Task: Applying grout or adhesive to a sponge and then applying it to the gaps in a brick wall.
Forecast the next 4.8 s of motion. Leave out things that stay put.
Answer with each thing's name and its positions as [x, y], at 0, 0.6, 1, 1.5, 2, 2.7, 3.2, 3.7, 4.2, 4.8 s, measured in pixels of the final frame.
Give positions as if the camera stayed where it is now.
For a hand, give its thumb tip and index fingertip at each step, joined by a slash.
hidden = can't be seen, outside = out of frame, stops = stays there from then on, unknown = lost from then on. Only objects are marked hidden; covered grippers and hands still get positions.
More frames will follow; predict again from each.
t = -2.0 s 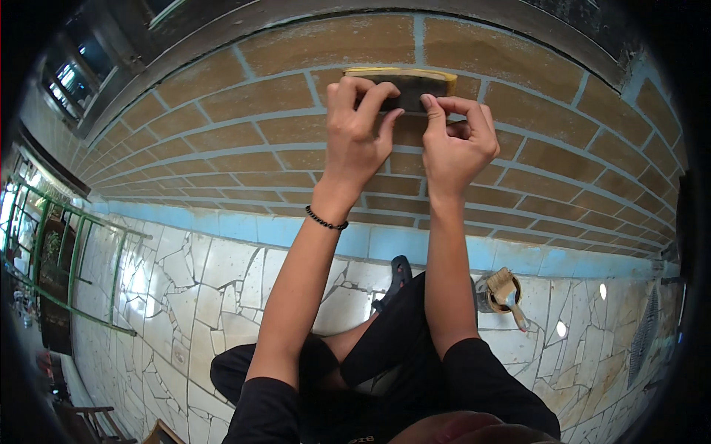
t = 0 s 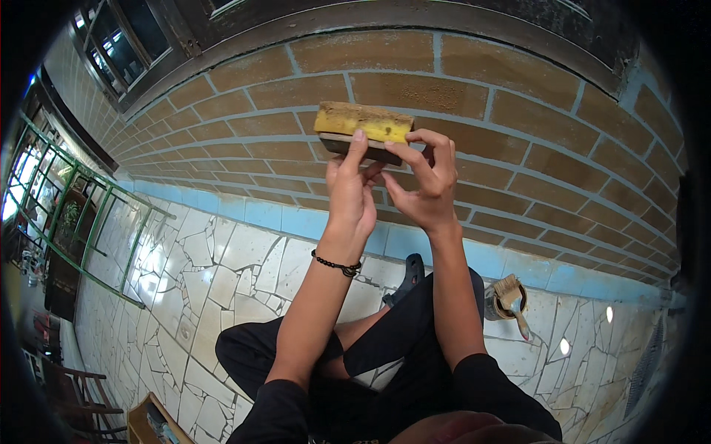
yellow sponge stamp with dark backing: [364, 131] [401, 112] [385, 100] [387, 104] [390, 99] [392, 99] [390, 98] [388, 94] [385, 98] [366, 119]
left hand: [357, 133]/[359, 139] [375, 155]/[375, 159] [383, 160]/[340, 117] [385, 152]/[352, 114] [389, 153]/[356, 111] [408, 162]/[369, 106] [401, 153]/[379, 100] [397, 147]/[383, 94] [386, 130]/[380, 90] [383, 150]/[343, 122]
right hand: [391, 175]/[388, 149] [443, 145]/[444, 106] [435, 134]/[427, 91] [430, 133]/[419, 94] [431, 128]/[419, 89] [431, 124]/[419, 85] [416, 124]/[413, 85] [415, 104]/[432, 117] [430, 116]/[444, 130] [456, 170]/[471, 178]

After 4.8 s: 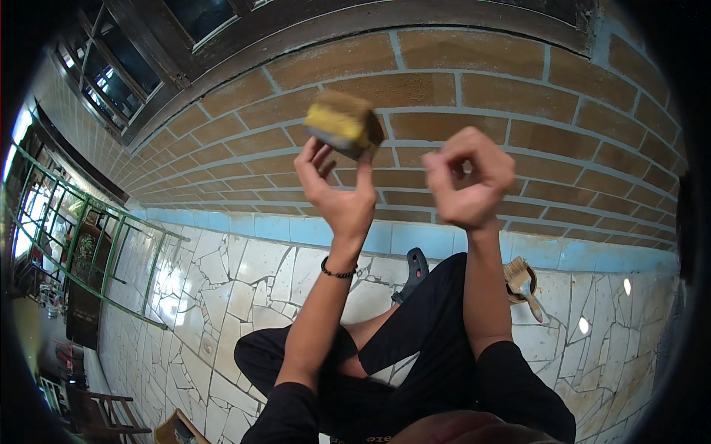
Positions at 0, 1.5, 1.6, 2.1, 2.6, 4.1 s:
yellow sponge stamp with dark backing: [343, 123] [417, 104] [418, 102] stops
left hand: [364, 150]/[323, 129] [411, 149]/[373, 112] [412, 147]/[373, 111] [410, 147]/[372, 113] [411, 149]/[368, 110] [435, 172]/[427, 122]
right hand: [430, 157]/[445, 162] [455, 132]/[447, 93] [455, 131]/[447, 92] [455, 129]/[444, 91] [452, 129]/[442, 89] [448, 127]/[440, 87]

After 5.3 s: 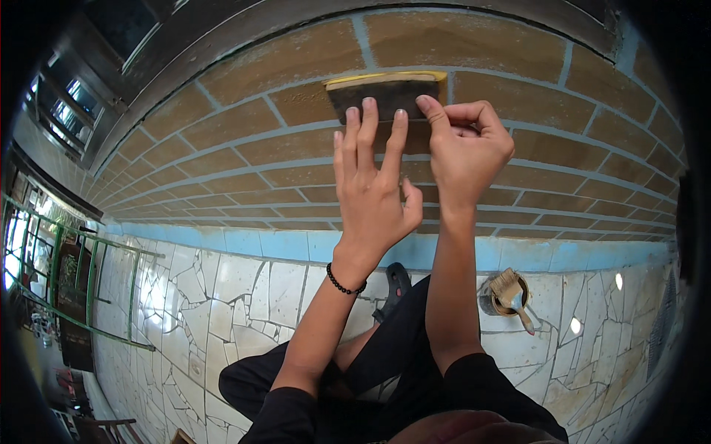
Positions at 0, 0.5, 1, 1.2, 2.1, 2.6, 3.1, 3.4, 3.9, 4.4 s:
yellow sponge stamp with dark backing: [386, 94] [386, 91] [384, 103] [381, 107] [250, 263] [275, 264] [259, 172] [275, 167] [263, 163] [264, 163]
left hand: [401, 181]/[402, 112] [397, 177]/[396, 110] [381, 133]/[385, 80] [379, 139]/[383, 88] [252, 276]/[262, 262] [271, 274]/[292, 268] [235, 200]/[220, 188] [256, 209]/[235, 182] [266, 210]/[246, 180] [264, 212]/[250, 182]
right hand: [424, 96]/[440, 114] [420, 94]/[439, 110] [521, 166]/[498, 157] [538, 180]/[501, 158] [298, 290]/[276, 293] [307, 270]/[282, 275] [298, 191]/[261, 168] [304, 187]/[274, 168] [298, 183]/[266, 165] [301, 182]/[271, 162]

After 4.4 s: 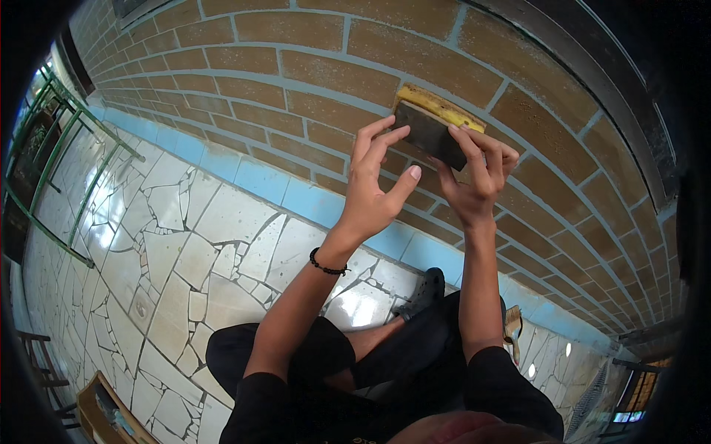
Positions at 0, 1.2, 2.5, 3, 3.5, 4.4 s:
left hand: [418, 172]/[408, 130] [423, 190]/[414, 130] [421, 192]/[433, 139] [418, 187]/[424, 134] [422, 179]/[427, 125] [427, 181]/[442, 126]
right hand: [441, 161]/[452, 130] [439, 159]/[448, 129] [447, 153]/[462, 150] [445, 150]/[456, 151] [443, 145]/[455, 146] [454, 135]/[459, 147]

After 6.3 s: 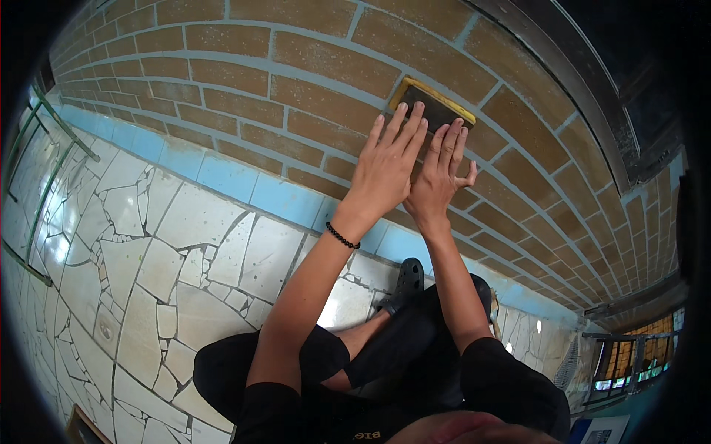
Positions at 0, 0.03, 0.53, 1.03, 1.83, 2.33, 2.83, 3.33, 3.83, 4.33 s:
yellow sponge stamp with dark backing: [432, 107] [432, 106] [432, 103] [430, 109] [390, 155] [414, 167] [464, 152] [456, 141] [463, 137] [465, 137]
left hand: [408, 160]/[423, 119] [408, 160]/[423, 120] [406, 156]/[425, 118] [413, 134]/[441, 98] [393, 163]/[363, 155] [409, 163]/[386, 169] [431, 160]/[386, 140] [425, 174]/[410, 131] [431, 171]/[419, 124] [434, 174]/[423, 123]
right hand: [409, 157]/[446, 124] [408, 157]/[446, 124] [411, 153]/[441, 121] [447, 190]/[457, 177] [450, 207]/[465, 196] [427, 207]/[445, 190] [465, 185]/[483, 161] [467, 177]/[494, 155] [469, 171]/[497, 153] [471, 171]/[499, 153]

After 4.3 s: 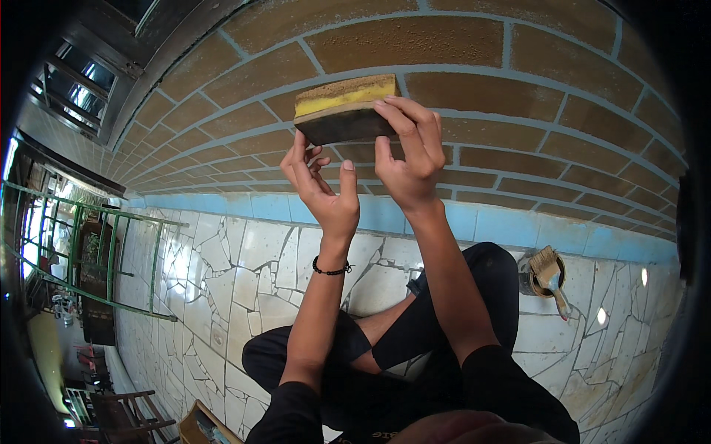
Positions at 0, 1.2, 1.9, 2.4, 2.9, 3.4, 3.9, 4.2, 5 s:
yellow sponge stamp with dark backing: [347, 109] [349, 107] [348, 108] [349, 105] [351, 99] [350, 95] [356, 94] [354, 95] [350, 102]
left hand: [347, 162]/[298, 131] [364, 166]/[324, 124] [375, 170]/[339, 123] [385, 173]/[358, 121] [382, 156]/[354, 111] [373, 145]/[358, 105] [373, 148]/[365, 104] [369, 156]/[360, 108] [360, 129]/[345, 94]
right hand: [391, 133]/[378, 103] [393, 136]/[379, 102] [392, 137]/[379, 101] [383, 140]/[380, 100] [381, 139]/[384, 115] [376, 125]/[381, 105] [371, 121]/[374, 103] [362, 115]/[370, 97] [420, 129]/[417, 126]

